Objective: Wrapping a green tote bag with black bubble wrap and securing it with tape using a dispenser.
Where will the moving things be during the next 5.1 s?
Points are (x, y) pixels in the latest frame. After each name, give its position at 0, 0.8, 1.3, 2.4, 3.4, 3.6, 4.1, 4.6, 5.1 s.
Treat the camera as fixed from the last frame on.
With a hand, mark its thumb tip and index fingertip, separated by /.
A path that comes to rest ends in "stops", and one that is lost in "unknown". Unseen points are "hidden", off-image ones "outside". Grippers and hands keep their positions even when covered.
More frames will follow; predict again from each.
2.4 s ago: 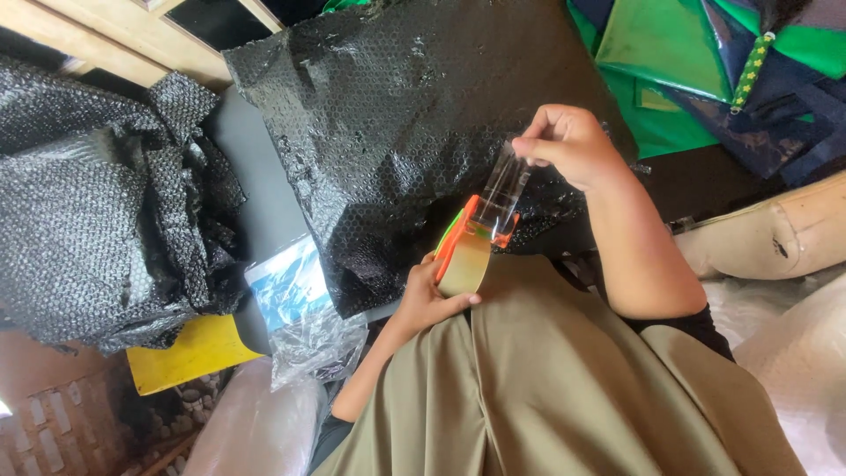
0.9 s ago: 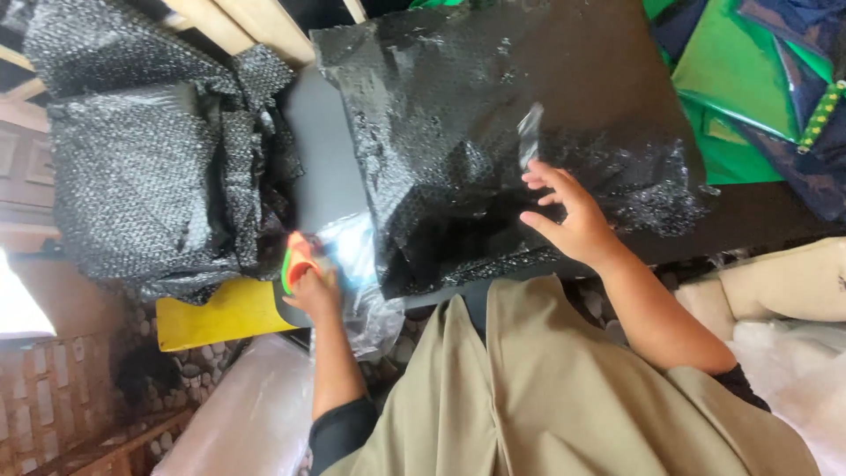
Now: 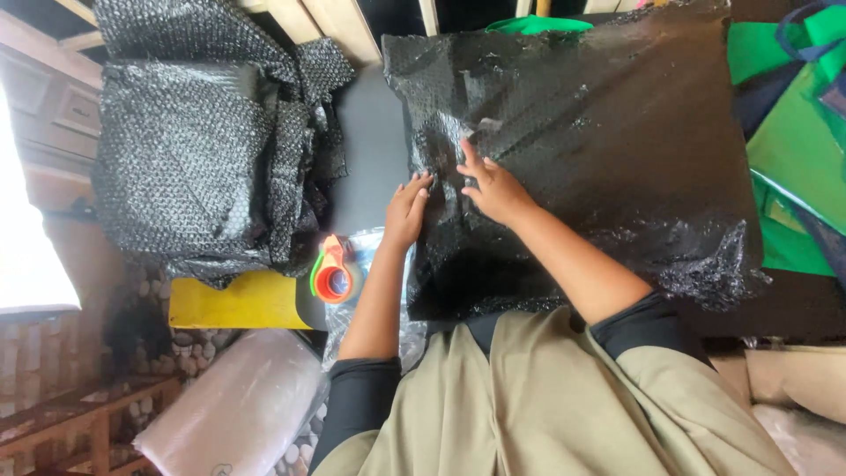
clear tape strip: (478, 130) (460, 138) (387, 135) (425, 155) hidden hidden hidden hidden hidden
left hand: (424, 190)/(433, 176) (424, 165)/(419, 171) (426, 170)/(423, 178) (428, 175)/(415, 160) (426, 175)/(418, 151) (409, 183)/(395, 165) (447, 262)/(412, 225) (449, 240)/(413, 216) (429, 282)/(418, 277)
right hand: (464, 191)/(462, 138) (449, 190)/(442, 146) (405, 124)/(411, 124) (430, 151)/(434, 147) (425, 158)/(426, 140) (455, 154)/(456, 112) (706, 251)/(753, 218) (699, 231)/(758, 209) (631, 287)/(620, 279)

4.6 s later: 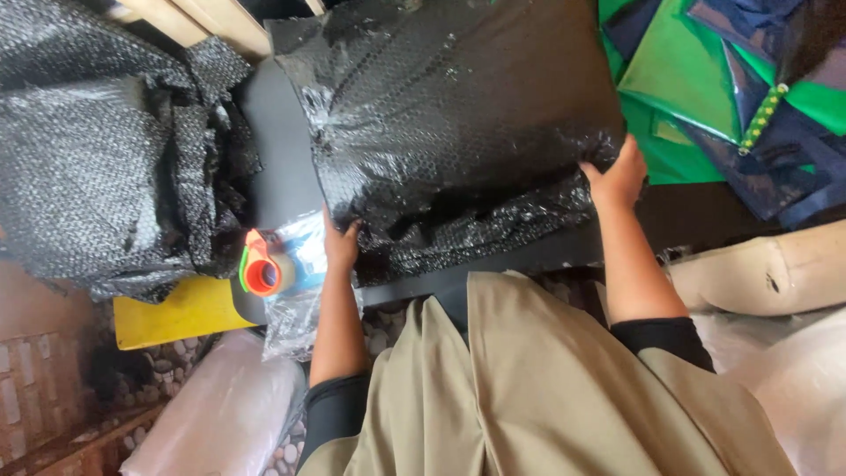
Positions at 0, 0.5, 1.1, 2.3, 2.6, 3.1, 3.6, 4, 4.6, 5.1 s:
orange and green tape dispenser: (264, 267) (264, 267) (264, 267) (272, 265) (270, 269) (377, 228) (454, 239) (487, 250) (538, 284) (460, 296)
black bubble-wrapped package: (456, 119) (460, 136) (474, 136) (461, 151) stops
left hand: (361, 217)/(324, 200) (356, 261)/(347, 259) (371, 269)/(360, 258) (300, 279)/(245, 271) (301, 271)/(259, 275) (408, 268)/(350, 225) (474, 290)/(433, 223) (501, 300)/(463, 236) (557, 337)/(510, 271) (492, 342)/(436, 290)
right hand: (585, 165)/(628, 135) (524, 228)/(514, 222) (501, 224)/(496, 218) (623, 245)/(618, 238) (612, 265)/(611, 251) (602, 244)/(599, 247) (623, 261)/(621, 263) (636, 270)/(639, 264) (585, 233)/(588, 225) (531, 278)/(533, 276)

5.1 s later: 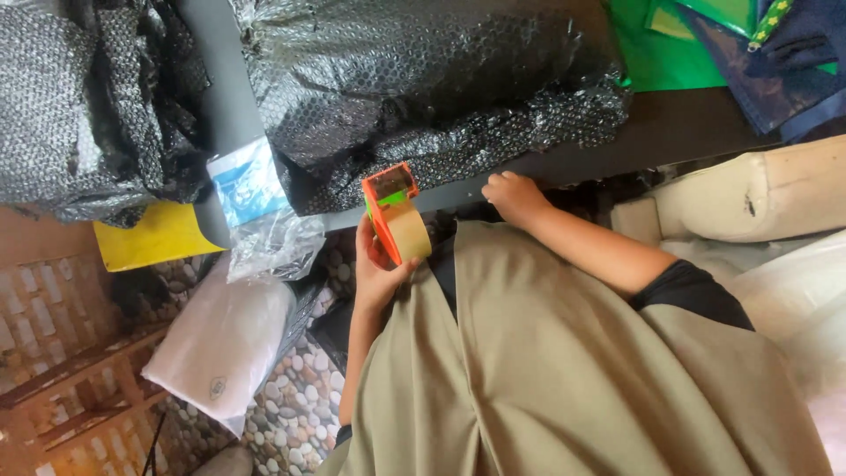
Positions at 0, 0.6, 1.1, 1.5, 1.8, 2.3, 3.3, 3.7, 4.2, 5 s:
orange and green tape dispenser: (397, 217) (384, 216) (396, 212) (394, 206) (399, 201) (403, 197) (427, 191) (442, 194) (457, 202) (442, 215)
left hand: (426, 264)/(373, 211) (394, 267)/(360, 202) (393, 260)/(373, 191) (390, 255)/(369, 187) (393, 249)/(373, 180) (398, 246)/(378, 178) (424, 243)/(404, 173) (433, 247)/(414, 174) (447, 252)/(430, 178) (441, 259)/(413, 189)
right hand: (492, 200)/(494, 198) (573, 191)/(574, 187) (492, 206)/(503, 205) (498, 205)/(501, 209) (487, 206)/(499, 203) (502, 201)/(503, 207) (598, 189)/(604, 185) (591, 208)/(597, 194) (607, 179)/(614, 184) (465, 191)/(472, 181)

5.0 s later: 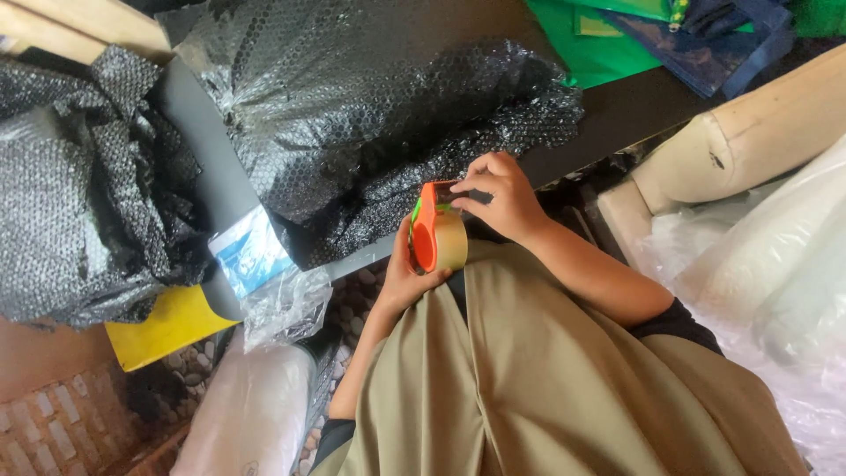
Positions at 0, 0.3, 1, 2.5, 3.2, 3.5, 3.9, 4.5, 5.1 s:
orange and green tape dispenser: (438, 229) (424, 224) (428, 247) (466, 233) (467, 217) (452, 222) (440, 213) (421, 226) (428, 231)
clear tape strip: hidden hidden hidden (517, 219) (603, 167) (610, 166) (610, 158) stops
left hand: (446, 272)/(405, 213) (430, 260)/(421, 254) (428, 274)/(423, 273) (454, 274)/(439, 262) (452, 253)/(440, 249) (438, 255)/(429, 252) (432, 249)/(422, 245) (421, 259)/(403, 260) (425, 269)/(407, 260)
right hand: (452, 200)/(457, 189) (449, 197)/(453, 197) (441, 226)/(457, 222) (512, 216)/(513, 214) (598, 155)/(598, 145) (610, 152)/(634, 135) (505, 156)/(510, 136) (450, 200)/(452, 200) (453, 212)/(462, 212)

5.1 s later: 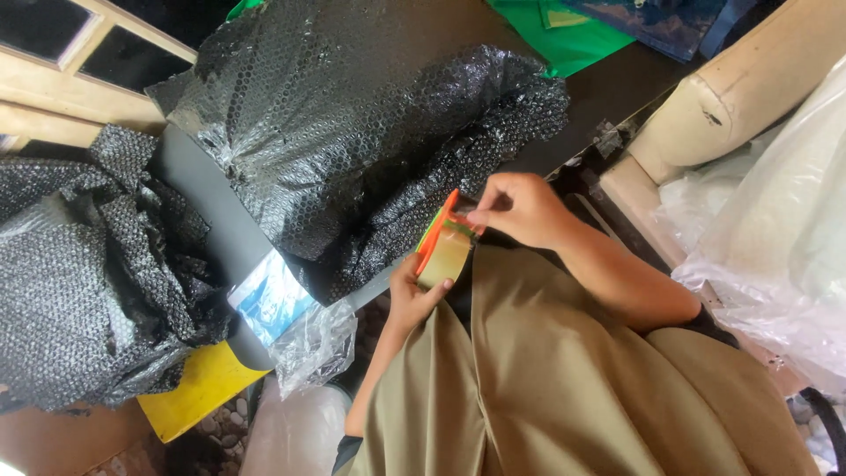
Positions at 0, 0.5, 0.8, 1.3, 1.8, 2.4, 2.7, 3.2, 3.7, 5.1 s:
orange and green tape dispenser: (446, 242) (458, 245) (471, 240) (471, 226) (471, 229) (459, 232) (451, 229) (439, 239) (440, 247) (468, 247)
clear tape strip: hidden (500, 188) (503, 199) (525, 195) (573, 163) (571, 153) (574, 154) stops
left hand: (450, 279)/(431, 275) (451, 277)/(439, 277) (463, 273)/(448, 273) (466, 268)/(455, 262) (463, 262)/(450, 266) (452, 263)/(446, 259) (451, 265)/(437, 265) (448, 276)/(431, 275) (447, 282)/(426, 279) (474, 281)/(456, 278)
right hand: (469, 217)/(478, 215) (505, 166)/(521, 166) (493, 187)/(506, 191) (533, 188)/(535, 181) (569, 156)/(566, 150) (557, 147)/(573, 137) (507, 156)/(509, 130) (463, 213)/(470, 213) (464, 226)/(477, 220) (484, 215)/(494, 217)

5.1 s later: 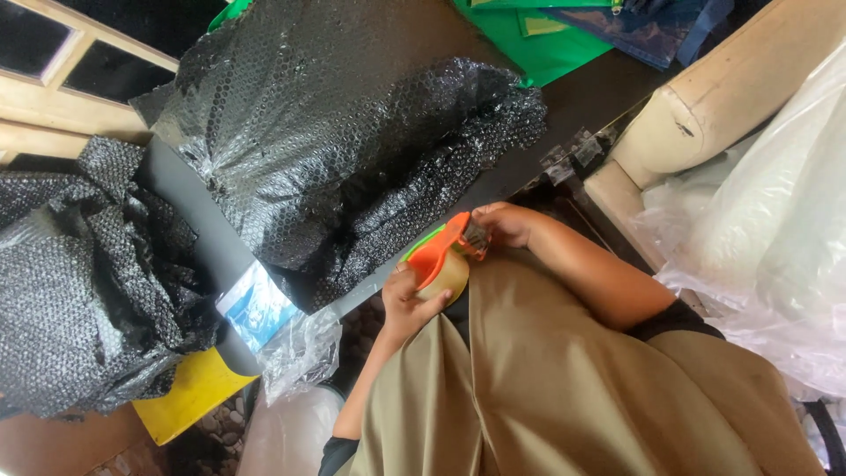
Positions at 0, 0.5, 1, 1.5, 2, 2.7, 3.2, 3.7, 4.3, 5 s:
orange and green tape dispenser: (443, 258) (440, 253) (432, 259) (418, 246) (414, 248) (423, 257) (436, 267) (445, 265) (442, 258) (438, 260)
clear tape strip: (480, 231) (533, 191) (531, 189) (531, 188) (532, 186) (532, 186) (532, 186) (532, 186) hidden hidden
clear tape strip: hidden hidden hidden hidden hidden hidden (481, 206) (483, 234) (510, 212) (508, 208)
left hand: (448, 292)/(431, 289) (438, 294)/(424, 287) (430, 293)/(414, 293) (427, 286)/(404, 285) (432, 290)/(406, 285) (429, 298)/(409, 290) (430, 305)/(417, 299) (441, 298)/(426, 297) (434, 289)/(421, 295) (434, 289)/(424, 298)
right hand: (461, 224)/(472, 226) (522, 184)/(529, 176) (521, 185)/(534, 166) (459, 197)/(457, 171) (443, 227)/(446, 222) (443, 242)/(456, 237) (491, 192)/(503, 189) (468, 229)/(473, 230) (500, 204)/(505, 194) (478, 196)/(482, 177)

